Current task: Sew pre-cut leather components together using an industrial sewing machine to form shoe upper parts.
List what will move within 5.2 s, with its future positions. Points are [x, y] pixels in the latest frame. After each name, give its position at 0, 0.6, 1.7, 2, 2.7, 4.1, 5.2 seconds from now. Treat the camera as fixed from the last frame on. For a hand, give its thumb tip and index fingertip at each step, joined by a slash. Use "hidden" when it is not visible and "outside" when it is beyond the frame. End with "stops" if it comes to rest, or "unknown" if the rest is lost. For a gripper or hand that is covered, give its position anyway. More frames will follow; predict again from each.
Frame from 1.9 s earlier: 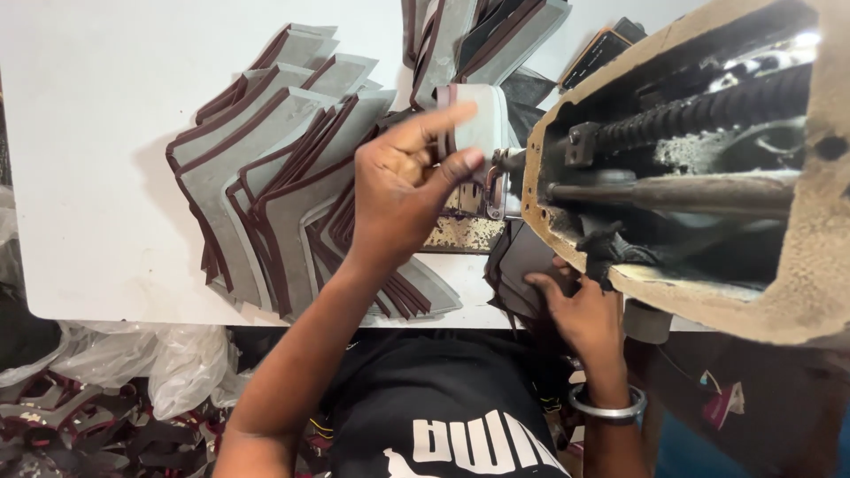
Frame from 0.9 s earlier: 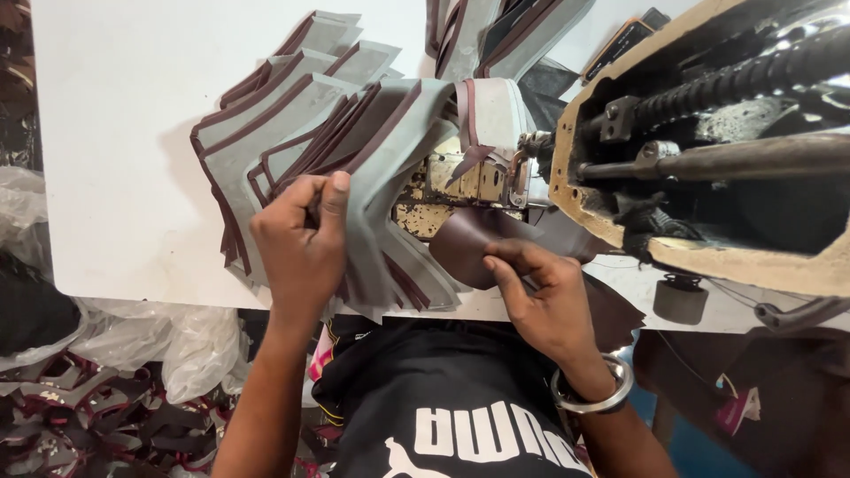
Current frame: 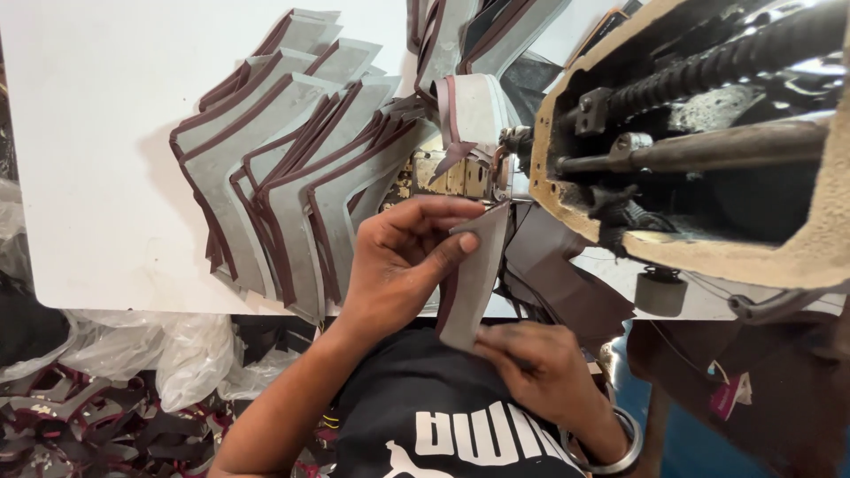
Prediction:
grey shoe panel with maroon trim: [473, 279] [474, 238] [490, 152] [492, 115] [501, 38] [482, 45] [482, 45]
left hand: [468, 241]/[476, 214] [482, 163]/[484, 128] [468, 205]/[474, 174] [466, 235]/[479, 199] [474, 118]/[461, 112] [458, 253]/[465, 239] [483, 171]/[488, 146]
right hand: [482, 351]/[478, 334] [482, 327]/[483, 308] [495, 244]/[502, 233] [486, 256]/[489, 248] [565, 256]/[576, 250] [495, 293]/[489, 282] [484, 331]/[482, 312]

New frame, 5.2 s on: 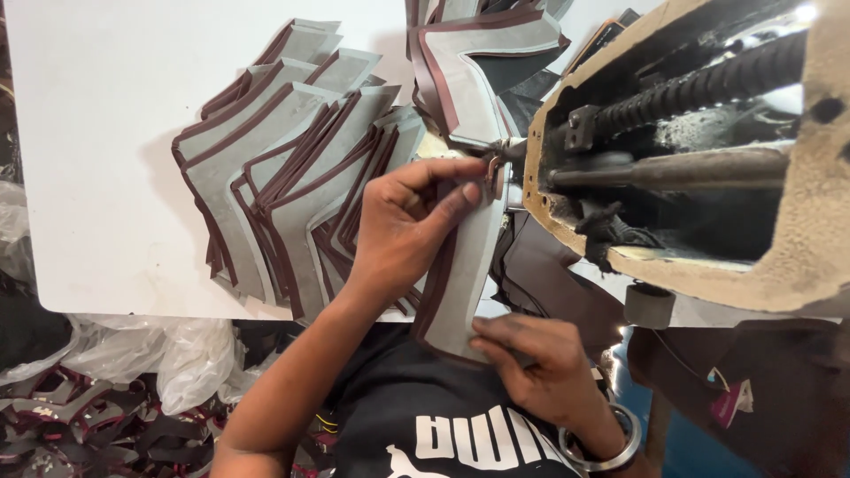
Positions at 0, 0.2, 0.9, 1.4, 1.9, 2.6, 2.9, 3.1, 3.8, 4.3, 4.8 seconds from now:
grey shoe panel with maroon trim: [462, 272] [470, 239] [488, 154] [479, 159] [482, 125] stops
grey shoe panel with maroon trim: hidden hidden hidden hidden hidden [299, 195] [303, 195] [290, 222] [458, 280] [461, 305] [461, 266]
left hand: [474, 192]/[479, 167] [478, 194]/[460, 136] [475, 188]/[450, 130] [460, 248]/[471, 214] [485, 158]/[481, 107] [324, 211]/[297, 184] [325, 218]/[301, 198] [293, 209]/[276, 206] [449, 283]/[456, 266] [468, 262]/[474, 237] [475, 189]/[478, 158]
right hand: [477, 347]/[475, 329] [493, 310]/[486, 289] [505, 249]/[511, 230] [479, 269]/[477, 264] [558, 261]/[552, 251] [595, 272]/[606, 247] [561, 278]/[578, 265] [578, 269]/[573, 255] [488, 353]/[482, 342] [467, 397]/[468, 378] [478, 342]/[477, 326]

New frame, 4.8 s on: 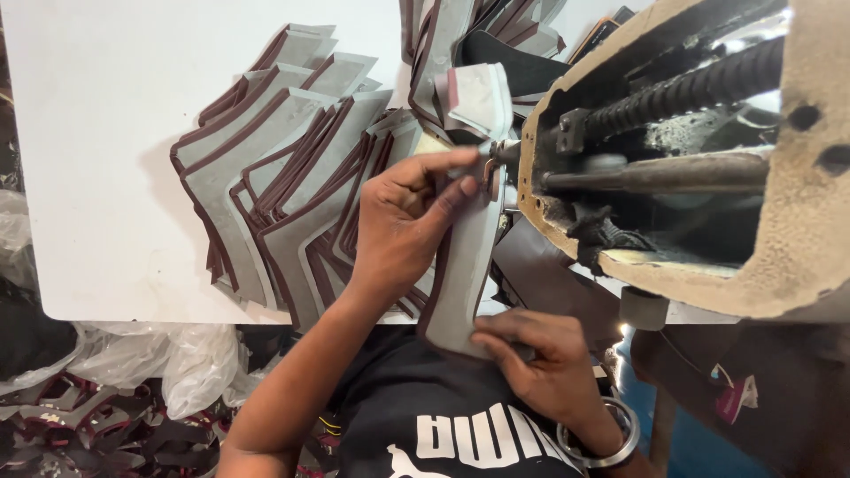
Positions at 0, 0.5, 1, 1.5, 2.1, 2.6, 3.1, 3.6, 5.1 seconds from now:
grey shoe panel with maroon trim: [462, 266] [485, 176] [485, 182] [481, 155] [484, 79] [457, 119] stops
grey shoe panel with maroon trim: hidden hidden hidden hidden hidden hidden hidden [347, 225] [304, 218]
pile of sewn shoe panels: [471, 33] [471, 33] [471, 33] [471, 33] [471, 33] outside hidden hidden hidden
left hand: [473, 189]/[475, 157] [474, 244]/[472, 216] [470, 210]/[457, 153] [466, 240]/[477, 199] [478, 141]/[474, 104] [442, 89]/[524, 51] unknown
right hand: [479, 341]/[477, 324] [516, 268]/[509, 250] [495, 258]/[505, 245] [484, 265]/[479, 263] [569, 244]/[560, 238] [587, 243]/[591, 239] [570, 271]/[590, 267] [532, 287]/[559, 286] [544, 280]/[573, 273]

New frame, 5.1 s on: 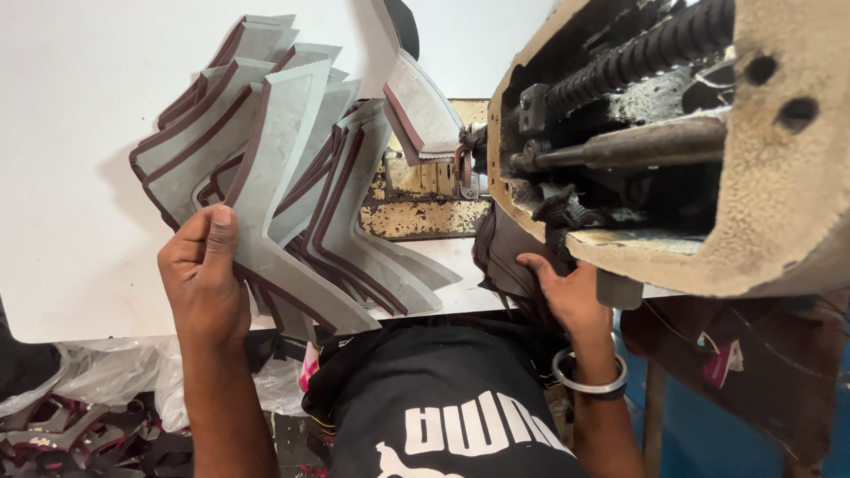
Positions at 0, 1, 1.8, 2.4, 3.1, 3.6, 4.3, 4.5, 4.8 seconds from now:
grey shoe panel with maroon trim: [266, 206] [424, 226] [426, 283] [422, 229] [436, 139] [422, 145] [402, 37] [411, 74] [411, 74]
left hand: [220, 210]/[244, 213] [419, 262]/[428, 250] [434, 242]/[439, 208] [437, 171]/[425, 124] [436, 184]/[428, 150] [411, 233]/[423, 210] [433, 120]/[417, 69] [400, 180]/[373, 118] [269, 249]/[240, 219]
right hand: [523, 255]/[552, 246] [455, 298]/[455, 284] [443, 357]/[445, 343] [455, 304]/[452, 287] [507, 221]/[493, 186] [434, 263]/[437, 262] [519, 249]/[545, 237] [533, 251]/[550, 247] [542, 261]/[548, 249]

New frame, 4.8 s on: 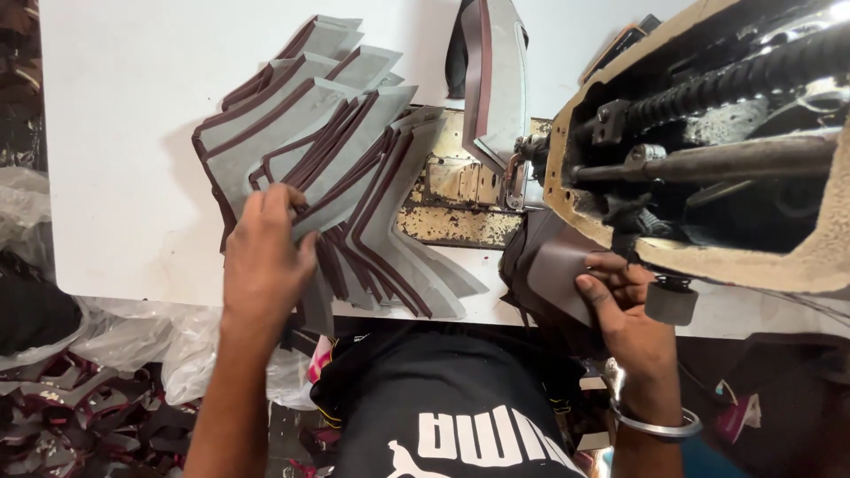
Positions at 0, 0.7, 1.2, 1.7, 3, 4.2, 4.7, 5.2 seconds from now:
grey shoe panel with maroon trim: [312, 212] [478, 258] [483, 286] [476, 270] [494, 155] [493, 89] stops
grey shoe panel with maroon trim: hidden hidden hidden hidden hidden [365, 200] [427, 252] [476, 268]
dark brown leather piece: hidden hidden hidden hidden hidden [552, 271] [473, 256] hidden
left hand: [318, 233]/[296, 201] [464, 263]/[472, 245] [491, 240]/[493, 211] [495, 196]/[504, 173] [465, 219]/[475, 186] [407, 218]/[371, 192] [414, 232]/[415, 225] [472, 251]/[477, 231]
right hand: [580, 279]/[587, 268] [501, 316]/[496, 302] [484, 366]/[487, 350] [478, 347]/[484, 333] [479, 265]/[486, 263] [598, 277]/[600, 271] [495, 273]/[493, 261] [490, 334]/[489, 318]

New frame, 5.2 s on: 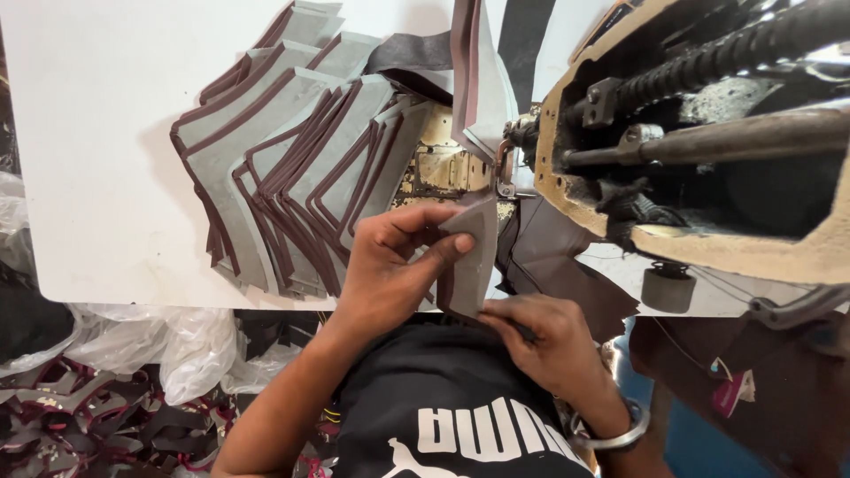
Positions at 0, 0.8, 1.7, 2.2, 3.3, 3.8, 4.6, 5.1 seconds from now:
grey shoe panel with maroon trim: [470, 259] [458, 261] [496, 129] [488, 148] [475, 102] stops
grey shoe panel with maroon trim: hidden hidden hidden hidden [358, 184] [352, 188] [469, 263] [466, 291]
dark brown leather piece: hidden hidden hidden hidden [546, 257] [482, 249] [493, 270] hidden
left hand: [466, 241]/[470, 220] [481, 194]/[488, 161] [491, 205]/[486, 176] [459, 221]/[472, 196] [396, 215]/[360, 185] [374, 222]/[347, 202] [467, 243]/[472, 228] [483, 220]/[489, 195]
right hand: [487, 325]/[485, 309] [469, 344]/[469, 328] [538, 226]/[527, 206] [481, 260]/[484, 254] [577, 260]/[585, 255] [504, 261]/[506, 257] [491, 329]/[488, 318] [473, 372]/[469, 356]

